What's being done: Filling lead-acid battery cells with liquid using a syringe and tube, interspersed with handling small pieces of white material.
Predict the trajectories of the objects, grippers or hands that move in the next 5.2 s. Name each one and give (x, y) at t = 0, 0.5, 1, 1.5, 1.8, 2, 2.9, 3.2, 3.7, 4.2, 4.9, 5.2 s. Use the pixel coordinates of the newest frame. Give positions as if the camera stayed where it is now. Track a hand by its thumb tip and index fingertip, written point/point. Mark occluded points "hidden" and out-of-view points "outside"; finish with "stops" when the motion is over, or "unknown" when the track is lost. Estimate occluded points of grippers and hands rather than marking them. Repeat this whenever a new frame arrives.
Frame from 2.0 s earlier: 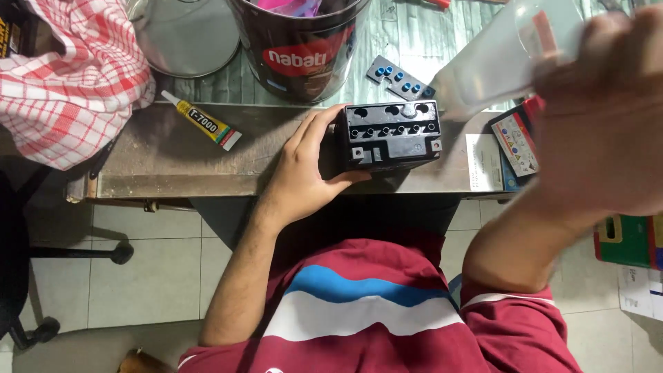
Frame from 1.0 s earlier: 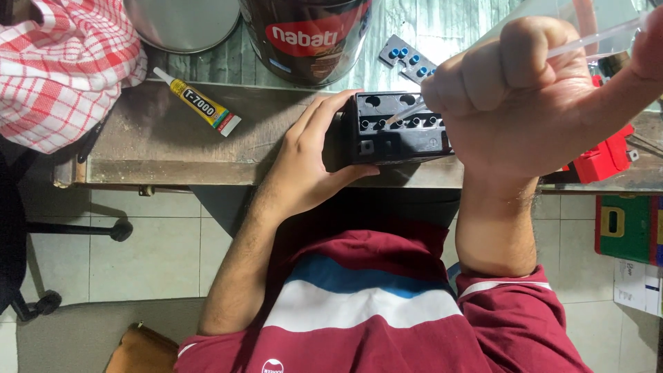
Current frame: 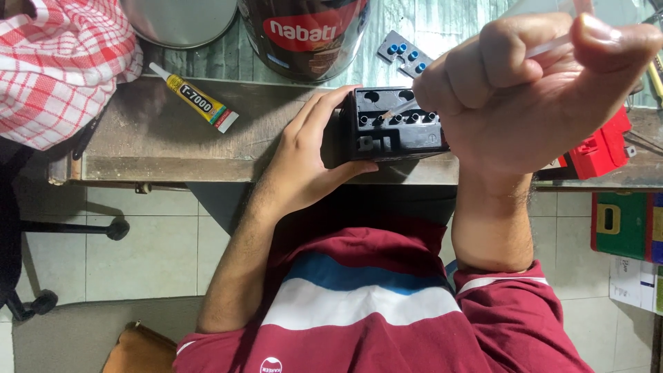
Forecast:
thin clear plastic syringe: (487, 69) (450, 84) (466, 66) (473, 81) (459, 78) (456, 78) (545, 79) (562, 85) (541, 87) (544, 95) (504, 87) (498, 91)
right hand: (602, 23)/(534, 73) (557, 29)/(518, 74) (573, 31)/(483, 94) (590, 66)/(499, 95) (552, 52)/(463, 96) (534, 53)/(451, 88) outside/(593, 61) outside/(591, 77) (613, 65)/(564, 73) (661, 110)/(596, 99) (576, 70)/(531, 83) (562, 75)/(527, 82)

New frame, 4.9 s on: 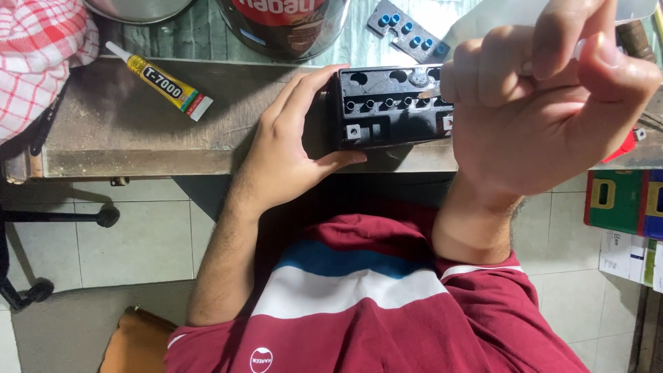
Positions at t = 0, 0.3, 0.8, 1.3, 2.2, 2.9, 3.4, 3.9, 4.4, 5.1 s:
thin clear plastic syringe: (513, 69) (505, 74) (472, 79) (542, 97) (531, 82) (533, 84) (535, 86) (533, 89) (526, 88) (475, 72)
right hand: (604, 49)/(545, 64) (585, 55)/(540, 62) (541, 56)/(523, 67) (636, 115)/(639, 95) (620, 87)/(627, 90) (617, 93)/(626, 87) (618, 92)/(627, 91) (616, 97)/(625, 86) (624, 95)/(623, 87) (596, 73)/(558, 89)

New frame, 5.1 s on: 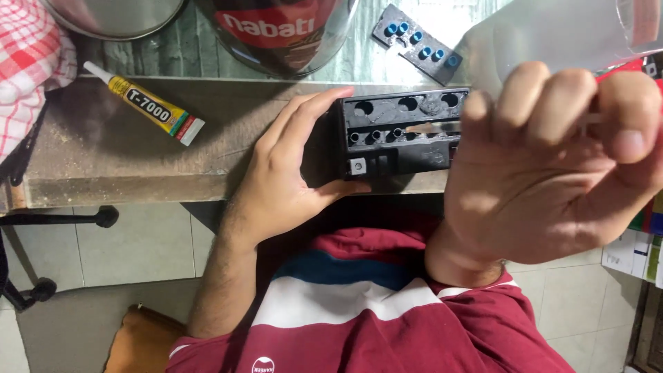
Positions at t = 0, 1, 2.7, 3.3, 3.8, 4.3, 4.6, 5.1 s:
thin clear plastic syringe: (502, 124) (429, 142) outside hidden hidden hidden hidden hidden
right hand: (656, 145)/(607, 160) (568, 149)/(533, 151) outside outside outside outside outside outside

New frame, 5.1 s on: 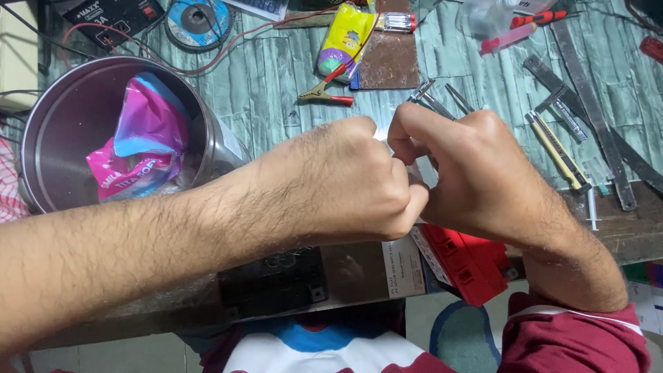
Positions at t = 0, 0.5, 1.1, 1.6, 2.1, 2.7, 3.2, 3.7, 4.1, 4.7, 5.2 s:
left hand: (372, 167)/(365, 196) (380, 167)/(363, 208) (371, 159)/(360, 189) (369, 154)/(359, 183) (365, 139)/(361, 166) (386, 143)/(377, 169) (393, 136)/(388, 161) (395, 137)/(386, 163) (389, 138)/(378, 171) (408, 133)/(393, 159) (395, 128)/(384, 166)
right hand: (435, 184)/(410, 161) (430, 183)/(426, 152) (419, 167)/(412, 141) (419, 171)/(430, 140) (422, 160)/(427, 133) (442, 164)/(442, 145) (442, 159)/(435, 141) (442, 161)/(439, 145) (439, 158)/(440, 141) (439, 165)/(451, 148) (443, 162)/(445, 145)

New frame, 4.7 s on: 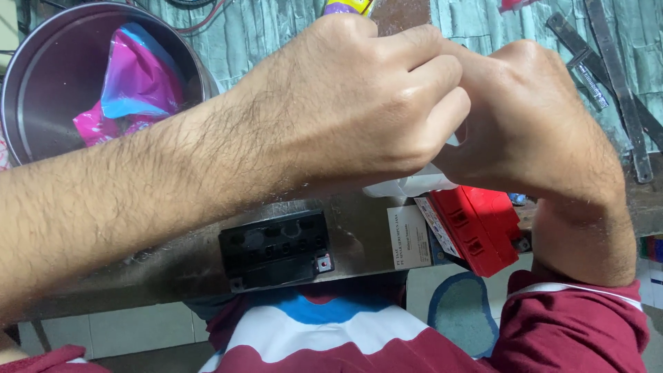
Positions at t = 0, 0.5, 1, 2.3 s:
left hand: (427, 88)/(408, 118) (412, 82)/(398, 125) (423, 73)/(407, 121) (196, 308)/(151, 224)
right hand: (455, 129)/(469, 109) (459, 125)/(463, 106) (467, 125)/(484, 117) (497, 81)/(486, 85)

